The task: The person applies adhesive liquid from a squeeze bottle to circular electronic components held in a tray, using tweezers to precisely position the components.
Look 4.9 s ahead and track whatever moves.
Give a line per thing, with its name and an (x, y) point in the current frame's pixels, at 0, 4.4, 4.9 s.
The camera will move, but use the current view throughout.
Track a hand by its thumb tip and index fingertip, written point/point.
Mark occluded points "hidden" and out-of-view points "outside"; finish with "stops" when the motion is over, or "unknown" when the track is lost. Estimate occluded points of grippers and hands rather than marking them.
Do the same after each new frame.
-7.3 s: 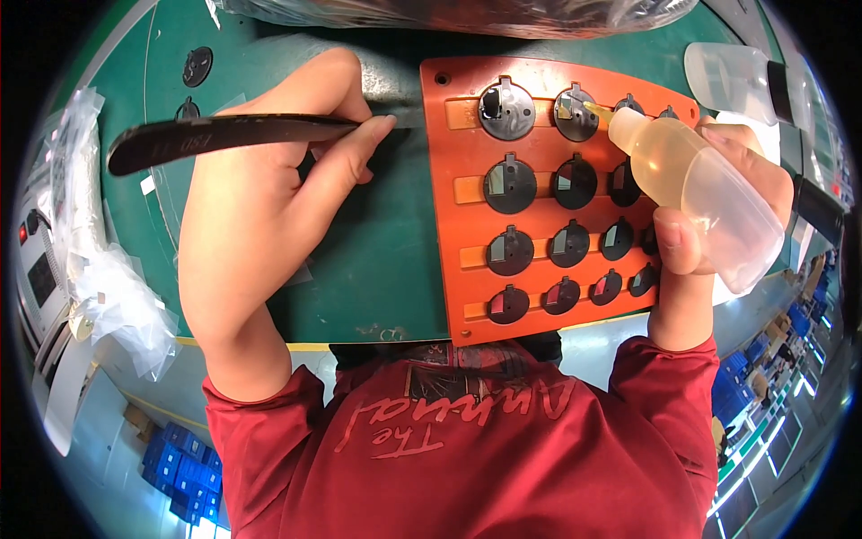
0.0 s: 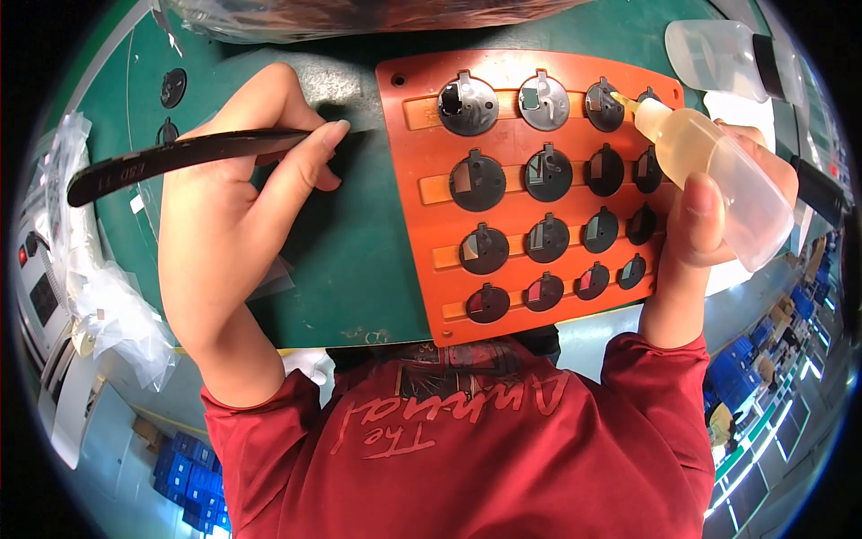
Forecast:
translucent adhesive squeeze bottle: (714, 172) (714, 199) (714, 196)
right hand: (682, 178)/(730, 128) (708, 186)/(732, 168) (716, 194)/(727, 161)

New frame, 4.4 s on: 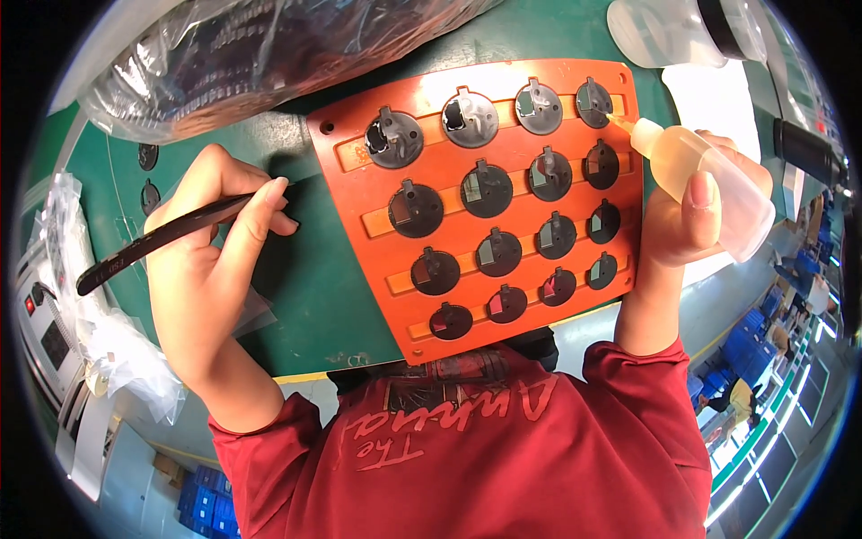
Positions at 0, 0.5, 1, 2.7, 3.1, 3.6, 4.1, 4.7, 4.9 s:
black tweezers: (178, 228) (177, 227) (175, 227) (156, 302) (484, 243) (511, 186) (507, 178) (499, 200) (500, 196)
translucent adhesive squeeze bottle: (703, 181) (703, 178) (703, 174) (716, 170) (744, 185) (747, 192) (743, 191) (732, 193) (736, 193)
left hand: (278, 188)/(262, 199) (278, 188)/(262, 199) (277, 188)/(261, 200) (216, 237)/(195, 227) (550, 145)/(570, 129) (571, 124)/(587, 119) (564, 120)/(578, 110) (551, 129)/(562, 124) (551, 126)/(562, 121)
right hand: (695, 168)/(717, 146) (703, 175)/(712, 139) (703, 170)/(712, 135) (710, 153)/(697, 130) (727, 179)/(728, 143) (748, 202)/(757, 146) (738, 206)/(755, 156) (728, 210)/(746, 156) (726, 203)/(744, 146)

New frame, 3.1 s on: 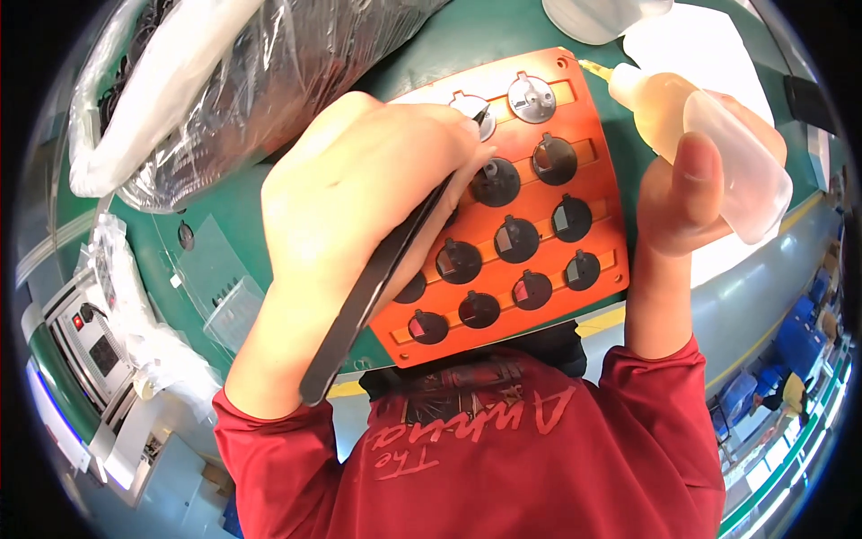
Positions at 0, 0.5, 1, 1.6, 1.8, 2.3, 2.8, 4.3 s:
black tweezers: (388, 256) (422, 201) (421, 193) (422, 213) (422, 210) (290, 310) (225, 255) (296, 331)
translucent adhesive squeeze bottle: (706, 143) (715, 152) (714, 152) (700, 157) (705, 157) (716, 125) (718, 92) (458, 291)
left hand: (453, 155)/(451, 137) (489, 125)/(493, 117) (484, 123)/(486, 110) (476, 134)/(476, 129) (475, 131)/(475, 125) (335, 262)/(327, 260) (247, 231)/(239, 225) (331, 267)/(315, 265)
right hand: (669, 139)/(684, 97) (707, 162)/(725, 92) (703, 172)/(728, 105) (689, 179)/(716, 109) (687, 171)/(711, 97) (719, 146)/(702, 88) (738, 110)/(696, 55) (417, 311)/(417, 228)

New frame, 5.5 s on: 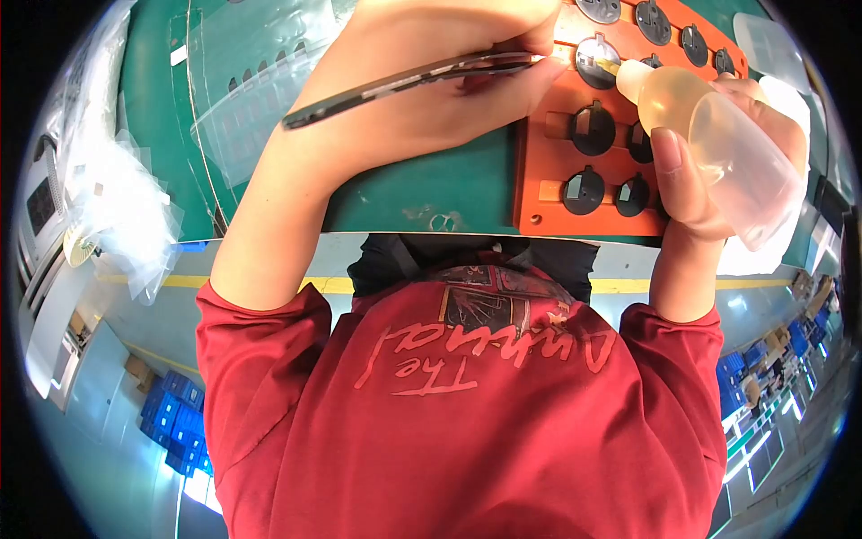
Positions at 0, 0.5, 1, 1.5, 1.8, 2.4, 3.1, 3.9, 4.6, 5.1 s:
black tweezers: (422, 75) (419, 75) (419, 77) (418, 79) (422, 76) (448, 101) (447, 109) (437, 100) stops
translucent adhesive squeeze bottle: (711, 141) (714, 143) (710, 150) (711, 154) (715, 152) (714, 158) (715, 160) (715, 154) (721, 149) (721, 138)
right hand: (652, 143)/(726, 98) (647, 135)/(712, 86) (644, 149)/(710, 96) (658, 142)/(721, 95) (650, 144)/(712, 99) (632, 146)/(709, 105) (632, 159)/(654, 96) (632, 146)/(668, 93) (636, 133)/(707, 98) (635, 123)/(711, 88)

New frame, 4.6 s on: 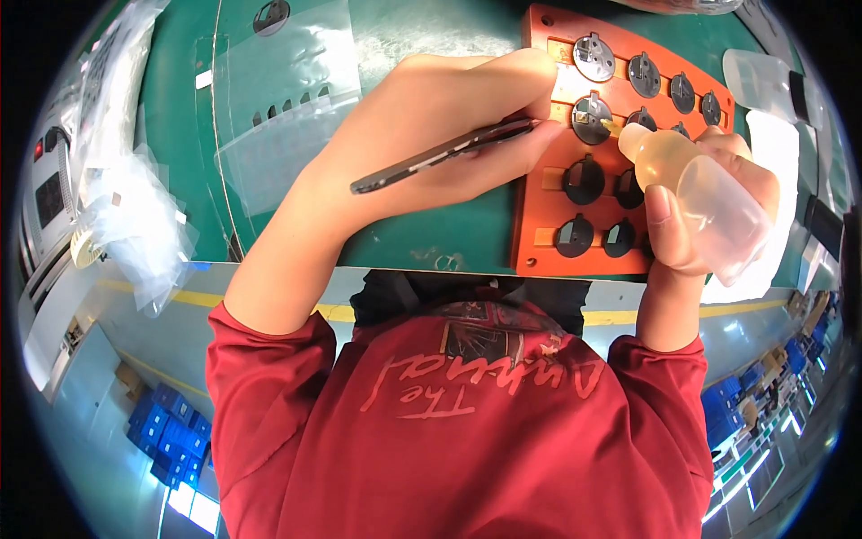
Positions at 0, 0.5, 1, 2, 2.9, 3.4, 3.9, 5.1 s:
black tweezers: (450, 150) (448, 149) (448, 149) (449, 87) (445, 87) (442, 100) (436, 90) hidden
translucent adhesive squeeze bottle: (696, 194) (696, 185) (691, 181) (639, 283) (638, 282) (639, 281) (635, 281) (643, 286)
left hand: (535, 130)/(521, 120) (536, 127)/(522, 116) (534, 129)/(520, 118) (558, 114)/(526, 102) (559, 114)/(532, 102) (587, 142)/(554, 119) (565, 118)/(532, 102) unknown
right hand: (620, 183)/(686, 149) (620, 176)/(690, 139) (617, 169)/(658, 154) (580, 279)/(658, 250) (587, 276)/(662, 240) (580, 275)/(643, 252) (589, 275)/(663, 239) (589, 276)/(658, 250)

